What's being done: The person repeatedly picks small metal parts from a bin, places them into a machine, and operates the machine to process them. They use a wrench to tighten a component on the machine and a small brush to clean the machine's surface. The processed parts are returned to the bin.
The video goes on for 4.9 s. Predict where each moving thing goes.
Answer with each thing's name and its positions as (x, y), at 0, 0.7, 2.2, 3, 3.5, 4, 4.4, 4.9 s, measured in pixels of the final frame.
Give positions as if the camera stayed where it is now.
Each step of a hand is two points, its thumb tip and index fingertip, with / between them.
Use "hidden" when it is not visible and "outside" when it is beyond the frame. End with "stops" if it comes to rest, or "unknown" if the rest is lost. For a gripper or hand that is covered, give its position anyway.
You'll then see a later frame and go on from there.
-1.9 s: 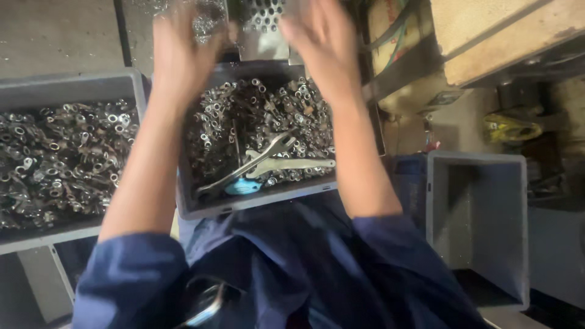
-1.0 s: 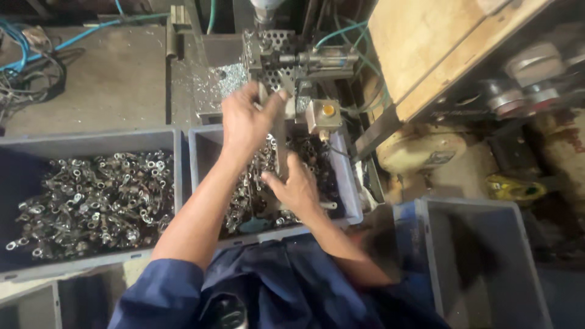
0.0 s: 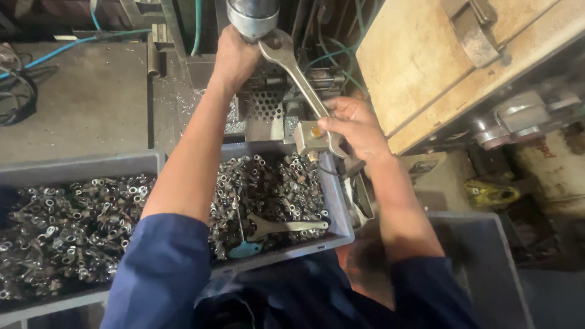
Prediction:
large open-end wrench: (304, 88) (288, 82) (203, 82) (214, 83) (217, 86) (216, 87) (204, 84) (188, 71)
flat hook spanner: (285, 228) (285, 228) (281, 226) (291, 124) (284, 82) (282, 81) (288, 72) (287, 66)
left hand: (274, 42)/(270, 35) (275, 50)/(270, 40) (195, 99)/(184, 89) (202, 92)/(196, 79) (204, 92)/(201, 88) (203, 96)/(200, 89) (204, 92)/(194, 84) (176, 75)/(167, 79)
right hand: (321, 122)/(319, 110) (298, 110)/(291, 94) (295, 232)/(296, 212) (296, 137)/(302, 122) (285, 93)/(296, 82) (282, 92)/(294, 80) (290, 82)/(298, 71) (290, 72)/(304, 64)

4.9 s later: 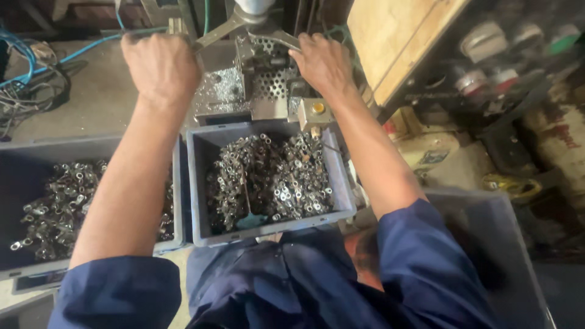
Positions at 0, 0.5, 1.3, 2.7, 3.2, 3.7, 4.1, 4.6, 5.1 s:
large open-end wrench: (197, 44) (190, 25) hidden hidden hidden hidden (200, 2) outside (135, 121)
flat hook spanner: (288, 40) (292, 45) (296, 41) (300, 46) (298, 45) (297, 42) (296, 41) (295, 32) (285, 126)
left hand: (189, 56)/(180, 59) (164, 38)/(157, 29) unknown
right hand: (293, 51)/(306, 43) (300, 49)/(312, 45) (306, 42)/(313, 37) (304, 48)/(314, 41) (307, 48)/(316, 44) (303, 57)/(309, 46) (308, 47)/(314, 38) (301, 34)/(305, 17) (287, 136)/(289, 125)

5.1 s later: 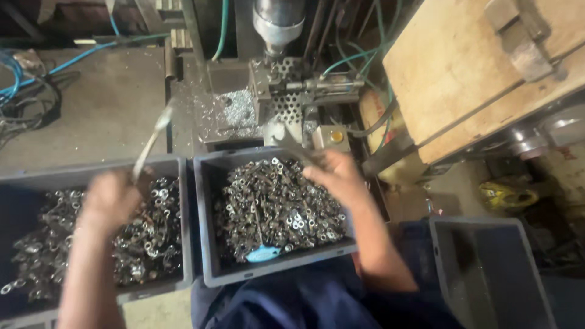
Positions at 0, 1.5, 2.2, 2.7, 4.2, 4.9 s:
large open-end wrench: (145, 154) (149, 113) (185, 119) stops
blue T-handle hex key: (263, 253) (263, 253) (263, 253) (263, 253) (288, 221) (488, 126)
left hand: (144, 172)/(143, 168) (180, 125)/(187, 119) (129, 178)/(118, 171) (121, 236)/(110, 222) (123, 229)/(113, 222) (126, 215)/(114, 207)
right hand: (304, 166)/(306, 154) (306, 243)/(312, 226) (303, 241)/(309, 224) (379, 187)/(348, 118) (285, 229)/(280, 214) (436, 86)/(463, 37)

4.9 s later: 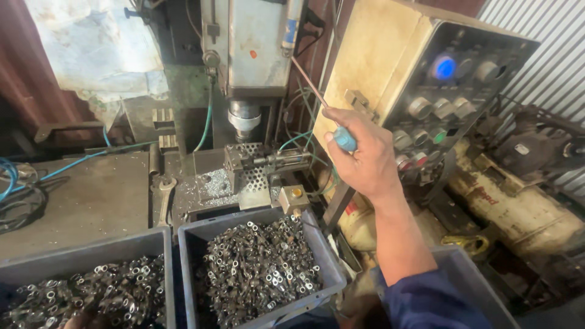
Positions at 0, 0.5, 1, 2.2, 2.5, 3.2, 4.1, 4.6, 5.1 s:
blue T-handle hex key: (344, 139) (333, 120) (319, 76) (281, 265) (276, 290) stops
small metal lever part: hidden hidden hidden (227, 268) (249, 252) (249, 183) hidden hidden hidden
right hand: (328, 133)/(329, 110) (322, 118)/(322, 97) (314, 92)/(321, 78) (249, 268)/(235, 282) (252, 255)/(246, 249) (252, 179)/(251, 177) (267, 193)/(270, 180) (290, 219)/(293, 198) (307, 280)/(308, 267)

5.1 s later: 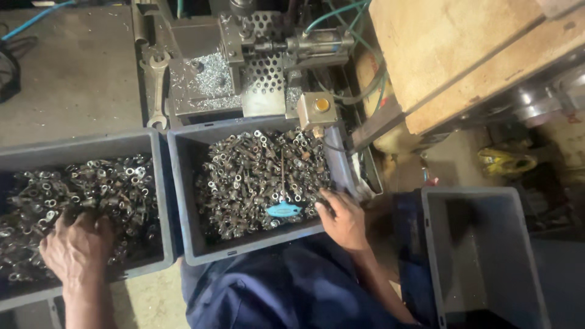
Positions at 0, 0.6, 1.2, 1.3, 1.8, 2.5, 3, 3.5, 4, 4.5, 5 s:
small metal lever part: hidden hidden hidden hidden hidden (189, 196) (255, 192) (275, 174) (268, 147) (265, 88) (266, 73)
left hand: (99, 219)/(96, 217) (99, 236)/(87, 239) (100, 239)/(90, 237) (101, 239)/(91, 237) (99, 233)/(91, 232) (182, 211)/(179, 203) (238, 219)/(231, 205) (226, 221)/(220, 209) stops
right hand: (319, 204)/(323, 190) (319, 201)/(322, 190) (318, 201)/(321, 190) (318, 201)/(321, 190) (318, 199)/(322, 188) (263, 212)/(257, 196) (262, 184)/(252, 180) (275, 166)/(266, 163) (259, 130)/(259, 134) (261, 58)/(256, 69) (260, 43)/(258, 48)

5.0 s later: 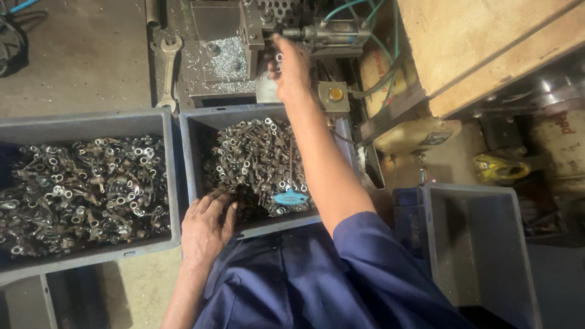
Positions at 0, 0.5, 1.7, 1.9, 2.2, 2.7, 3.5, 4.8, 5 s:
small metal lever part: hidden (272, 97) (267, 126) (257, 118) (249, 116) (252, 152) hidden hidden hidden
small metal lever part: (279, 62) hidden hidden (291, 114) (291, 121) (282, 103) (274, 40) hidden hidden
left hand: (232, 204)/(226, 195) (226, 173)/(214, 148) (266, 145)/(265, 134) (260, 138)/(257, 129) (257, 133)/(251, 124) (244, 163)/(238, 151) (230, 185)/(225, 173) stops
right hand: (276, 31)/(273, 36) (291, 108)/(287, 111) (276, 109)/(274, 115) (290, 102)/(284, 100) (295, 131)/(294, 117) (290, 96)/(287, 95) (276, 31)/(277, 29) (340, 168)/(358, 148) (345, 178)/(358, 161)

